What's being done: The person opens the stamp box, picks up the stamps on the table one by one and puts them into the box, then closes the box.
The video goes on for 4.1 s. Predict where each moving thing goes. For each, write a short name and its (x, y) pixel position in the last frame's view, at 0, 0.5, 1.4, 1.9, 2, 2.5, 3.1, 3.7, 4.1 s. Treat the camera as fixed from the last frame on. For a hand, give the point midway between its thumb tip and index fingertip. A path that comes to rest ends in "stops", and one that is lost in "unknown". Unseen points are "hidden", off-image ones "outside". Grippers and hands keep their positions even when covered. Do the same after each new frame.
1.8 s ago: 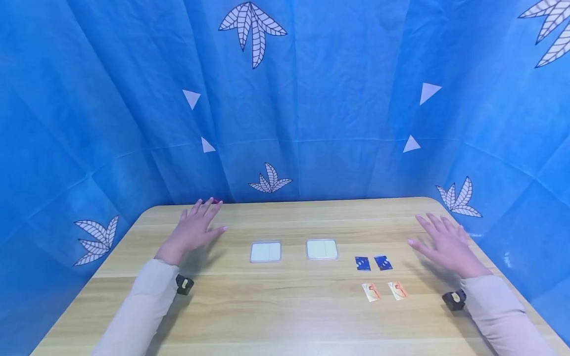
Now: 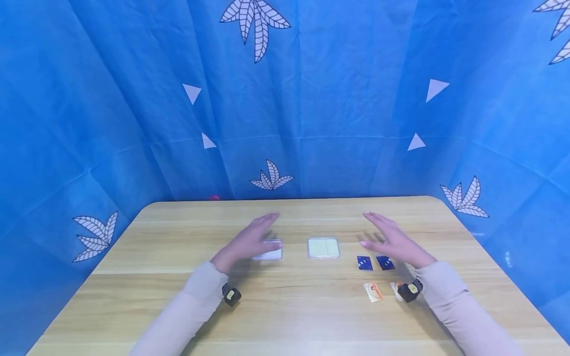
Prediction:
left hand: (277, 229) (295, 234) (310, 242) (309, 246) stops
right hand: (361, 229) (347, 233) (333, 241) (332, 244) (332, 244) stops

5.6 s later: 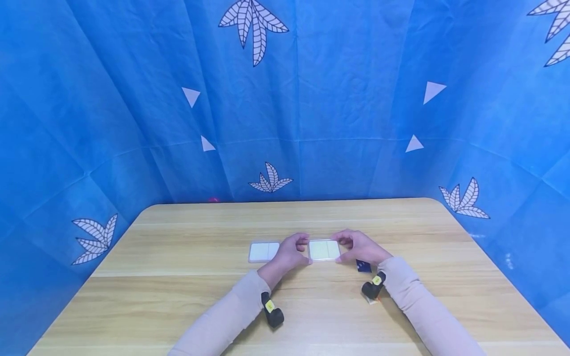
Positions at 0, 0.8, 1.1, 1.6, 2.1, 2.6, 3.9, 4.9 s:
clear plastic box lid: (324, 249) (323, 250) (322, 249) (322, 248) (324, 239) (331, 228) stops
right hand: (331, 250) (329, 253) (329, 252) (330, 248) (333, 242) (338, 229) (339, 222) (339, 222)

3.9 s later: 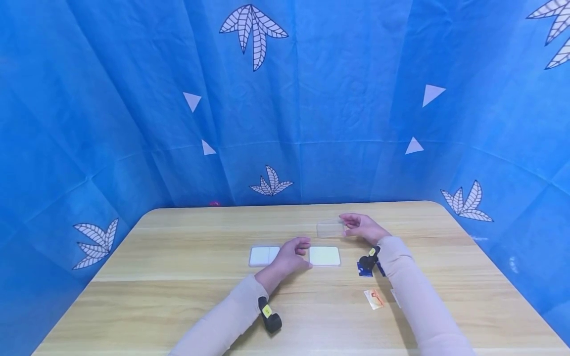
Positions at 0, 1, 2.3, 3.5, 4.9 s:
left hand: (308, 254) (308, 254) (265, 242) (247, 250) (248, 254)
right hand: (340, 226) (340, 225) (311, 230) (273, 249) (271, 257)

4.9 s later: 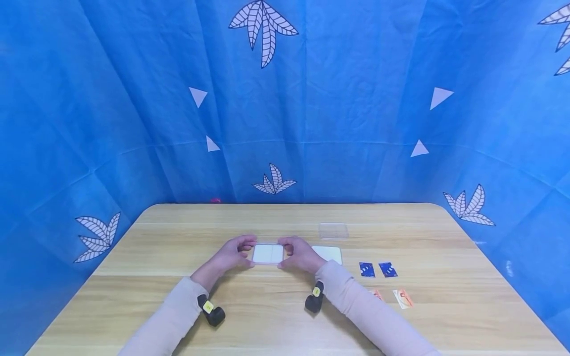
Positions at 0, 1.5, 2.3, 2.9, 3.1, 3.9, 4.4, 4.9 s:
clear plastic box lid: (268, 253) (270, 248) (275, 235) (276, 232) stops
right hand: (274, 255) (276, 252) (282, 234) (282, 229) (280, 227) (281, 227) (281, 224) (287, 221)

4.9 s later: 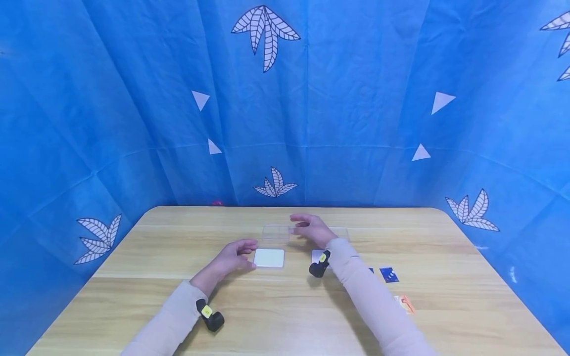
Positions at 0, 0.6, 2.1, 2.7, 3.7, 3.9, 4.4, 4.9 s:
right hand: (288, 224) (307, 225) (383, 261) (390, 269) stops

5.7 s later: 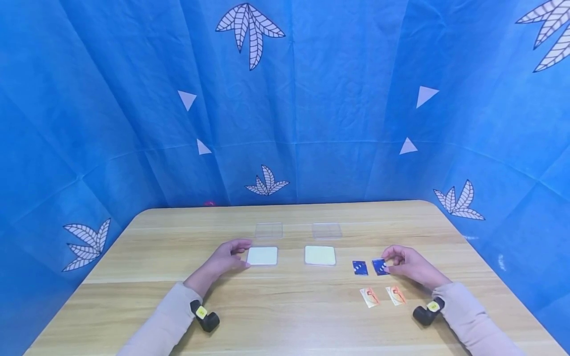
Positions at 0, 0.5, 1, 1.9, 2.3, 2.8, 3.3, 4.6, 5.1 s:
dark blue stamp: (380, 267) (380, 266) (380, 266) (373, 256) (357, 252) (330, 249) (310, 246) (259, 253) (255, 255)
right hand: (382, 265) (380, 263) (380, 259) (375, 250) (359, 246) (332, 243) (312, 241) (262, 248) (258, 249)

